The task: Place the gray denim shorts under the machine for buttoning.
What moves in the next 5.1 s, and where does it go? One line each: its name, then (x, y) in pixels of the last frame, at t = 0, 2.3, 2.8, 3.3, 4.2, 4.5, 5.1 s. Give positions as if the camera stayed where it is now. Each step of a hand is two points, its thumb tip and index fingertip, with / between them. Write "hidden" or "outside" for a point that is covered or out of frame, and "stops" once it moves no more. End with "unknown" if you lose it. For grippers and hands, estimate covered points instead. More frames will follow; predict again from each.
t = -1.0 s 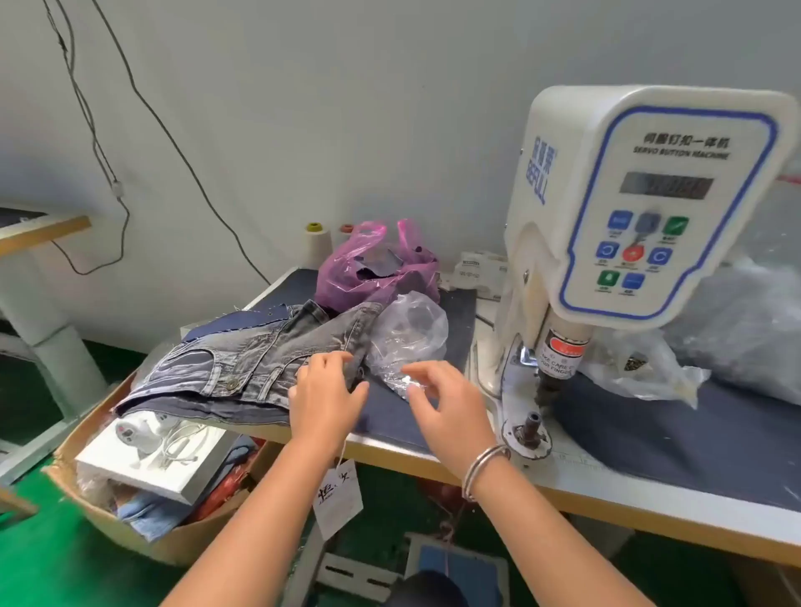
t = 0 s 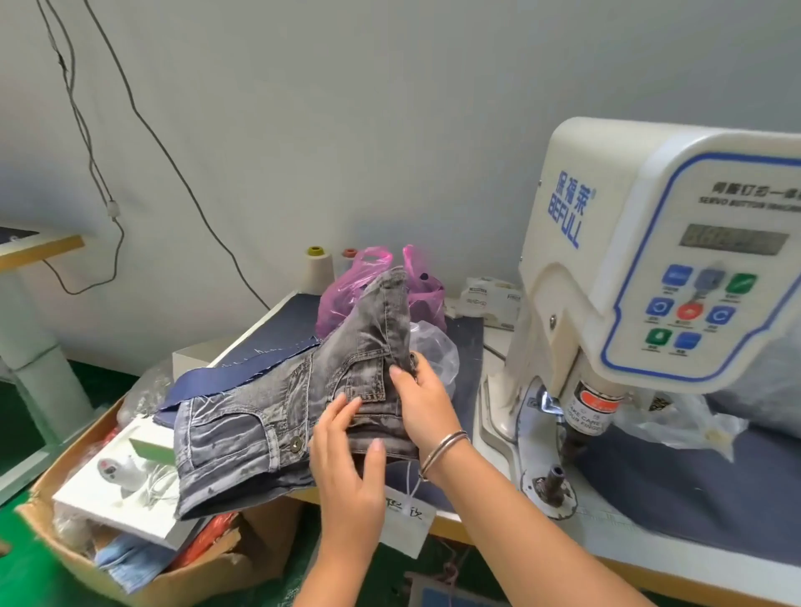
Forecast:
gray denim shorts: (294, 407) (636, 505) outside (791, 540) (709, 505) (719, 524) (742, 545)
left hand: (378, 436)/(363, 396) (407, 338)/(476, 385) (685, 474)/(688, 457) (658, 502)/(642, 394) (660, 508)/(635, 459) (664, 499)/(632, 454) (664, 498)/(631, 460)
right hand: (389, 366)/(376, 356) (665, 508)/(608, 428) outside/(785, 392) (672, 414)/(670, 400) (649, 382)/(639, 378) (648, 386)/(638, 385) (658, 398)/(646, 393)

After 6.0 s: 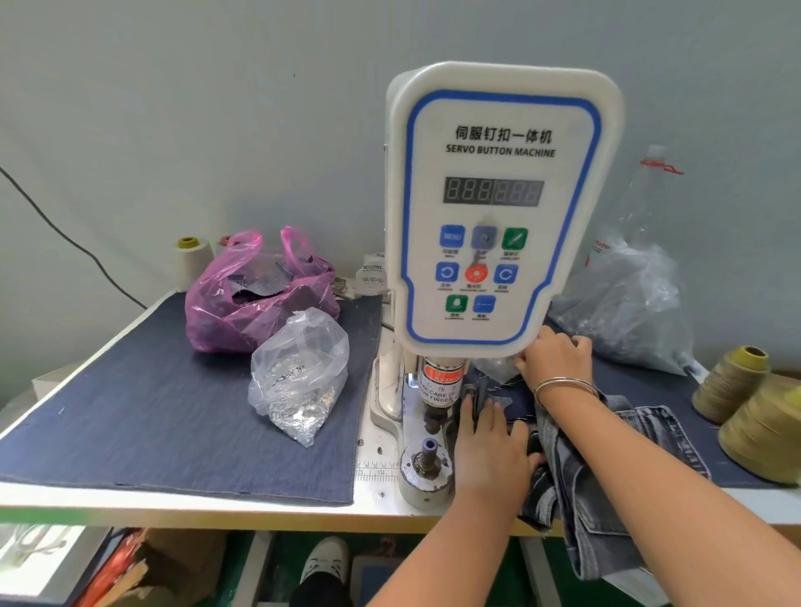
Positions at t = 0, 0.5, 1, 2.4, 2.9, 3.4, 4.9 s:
gray denim shorts: (591, 486) (591, 482) (588, 451) stops
left hand: (534, 444)/(510, 416) (533, 446)/(511, 411) (462, 472)/(479, 465) (420, 427)/(427, 413) stops
right hand: (523, 351)/(528, 347) (520, 359)/(528, 344) (487, 391)/(485, 396) (426, 438)/(422, 440) stops

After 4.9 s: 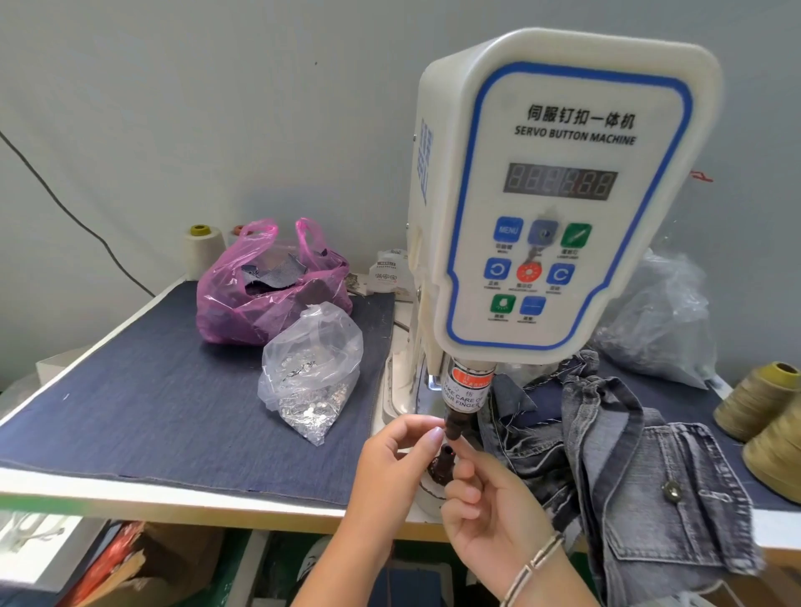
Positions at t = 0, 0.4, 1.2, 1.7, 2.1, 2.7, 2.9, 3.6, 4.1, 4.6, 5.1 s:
small silver washer: hidden hidden hidden hidden hidden (325, 360) (332, 370) (445, 466) (447, 446) stops
left hand: (440, 429)/(452, 423) (427, 420)/(439, 411) (299, 381)/(315, 387) (308, 372)/(315, 371) (314, 363)/(311, 368) (320, 357)/(335, 354) (327, 368)/(339, 366) (422, 464)/(421, 458) (447, 457)/(449, 447) (449, 442)/(447, 444) (450, 446)/(448, 448)
right hand: (454, 447)/(439, 442) (451, 450)/(435, 440) (387, 542)/(367, 543) (382, 507)/(361, 505) (341, 422)/(331, 401) (325, 356)/(318, 360) (333, 366)/(324, 369) (441, 472)/(440, 484) (445, 438)/(445, 450) (443, 439)/(444, 449) (452, 439)/(449, 447)

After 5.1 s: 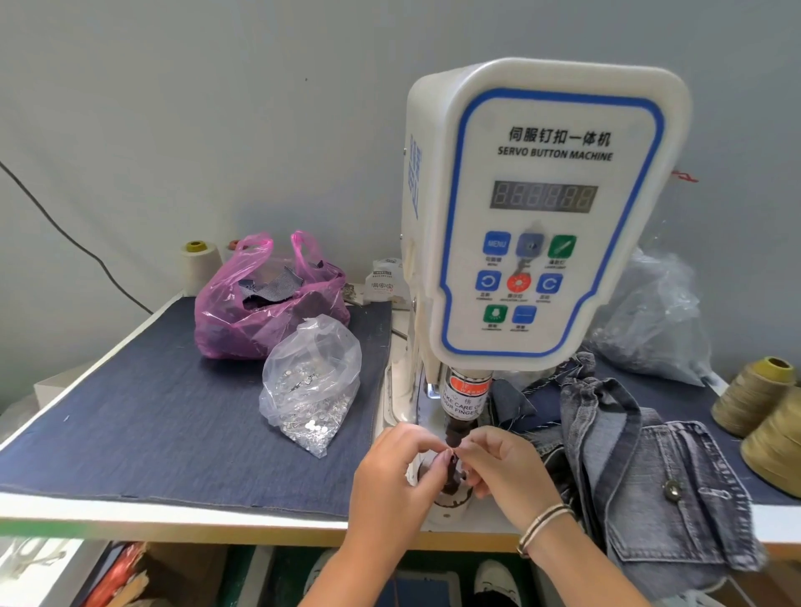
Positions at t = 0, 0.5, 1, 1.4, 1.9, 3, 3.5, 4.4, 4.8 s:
gray denim shorts: (621, 466) (621, 466) (621, 466) (621, 466) (611, 475) (651, 446) (667, 477) (669, 467) (677, 470)
left hand: (451, 454)/(449, 456) (454, 453)/(447, 457) (434, 451)/(447, 446) (413, 438)/(428, 442) (402, 506)/(423, 525) (574, 354)/(545, 338) (581, 360)/(591, 349) (550, 396)/(550, 381) (556, 399)/(564, 353)
right hand: (453, 446)/(450, 454) (467, 445)/(461, 444) (470, 447)/(465, 444) (540, 385)/(530, 380) (558, 380)/(594, 379) (630, 325)/(620, 319) (566, 349)/(595, 364) (633, 381)/(627, 330) (641, 386)/(646, 336)

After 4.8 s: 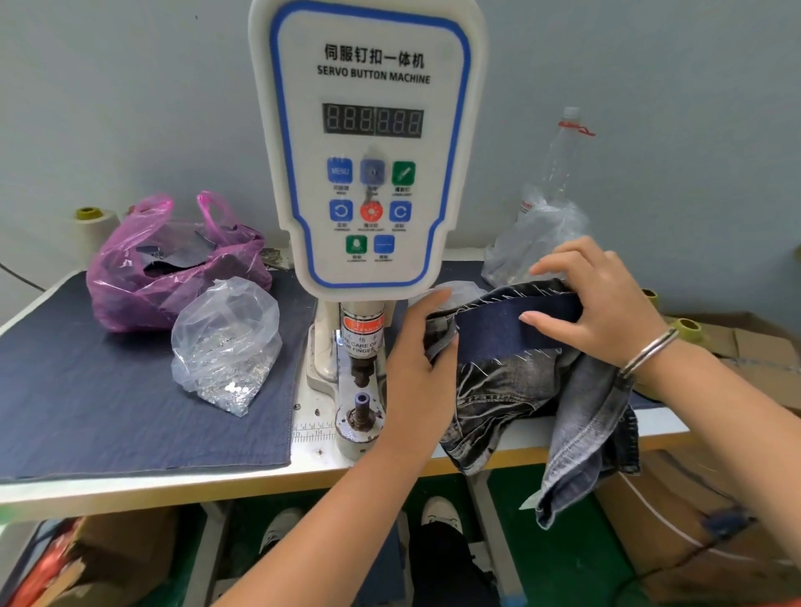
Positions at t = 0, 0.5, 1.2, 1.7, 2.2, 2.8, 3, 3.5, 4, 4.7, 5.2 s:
gray denim shorts: (544, 382) (545, 385) (547, 388) (618, 418) (476, 465) (431, 461) (427, 461) (413, 458) (405, 464) (401, 472) (401, 473)
left hand: (451, 334)/(451, 289) (443, 360)/(468, 309) (449, 342)/(465, 293) (519, 364)/(518, 364) (368, 424)/(370, 446) (343, 384)/(333, 412) (343, 379)/(340, 398) (346, 377)/(340, 394) (354, 365)/(352, 390) (354, 391)/(351, 401) (359, 393)/(364, 399)
right hand: (522, 315)/(529, 272) (533, 336)/(552, 286) (556, 312)/(536, 303) (593, 284)/(578, 292) (437, 369)/(460, 378) (410, 369)/(418, 384) (408, 372)/(419, 387) (414, 373)/(409, 387) (378, 369)/(389, 386) (377, 384)/(387, 402) (375, 386)/(377, 401)

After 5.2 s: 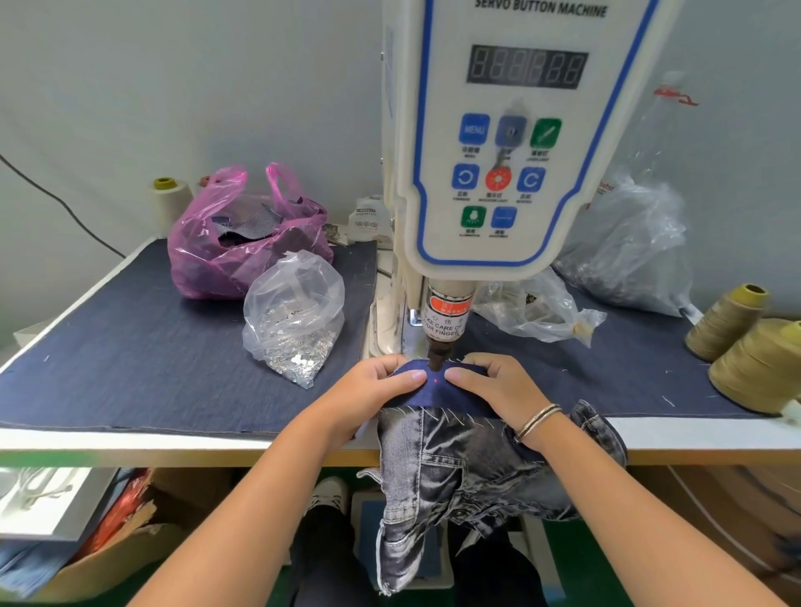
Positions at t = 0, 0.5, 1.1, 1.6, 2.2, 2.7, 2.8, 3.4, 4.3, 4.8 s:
right hand: (442, 370)/(446, 385) (456, 366)/(478, 383) (442, 387)/(451, 392) (443, 375)/(436, 382) (441, 365)/(450, 391) (443, 365)/(464, 393) (443, 365)/(463, 393) (451, 367)/(472, 394) stops

